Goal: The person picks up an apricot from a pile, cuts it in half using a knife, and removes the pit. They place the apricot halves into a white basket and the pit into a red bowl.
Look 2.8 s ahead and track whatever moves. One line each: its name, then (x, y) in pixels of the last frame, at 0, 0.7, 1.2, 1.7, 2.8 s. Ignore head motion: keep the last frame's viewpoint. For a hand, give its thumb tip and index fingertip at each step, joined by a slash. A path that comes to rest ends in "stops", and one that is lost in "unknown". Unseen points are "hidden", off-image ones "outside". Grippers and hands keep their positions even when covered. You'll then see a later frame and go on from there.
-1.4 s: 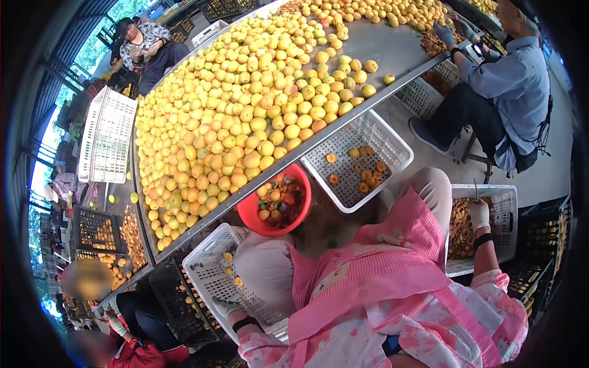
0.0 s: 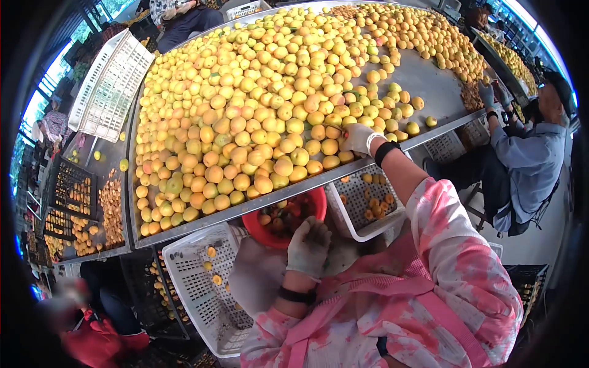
small curved knife: hidden (360, 217) (376, 245) (375, 263) (367, 253)
yellow apricot: hidden (343, 236) (354, 263) (369, 285) (344, 274)
left hand: (306, 224)/(311, 219) (334, 243)/(348, 221) (357, 277)/(352, 244) (383, 299)/(366, 263) (344, 286)/(341, 250)
right hand: (344, 148)/(348, 140) (355, 246)/(341, 222) (396, 266)/(363, 245) (388, 286)/(378, 250) (386, 270)/(360, 247)

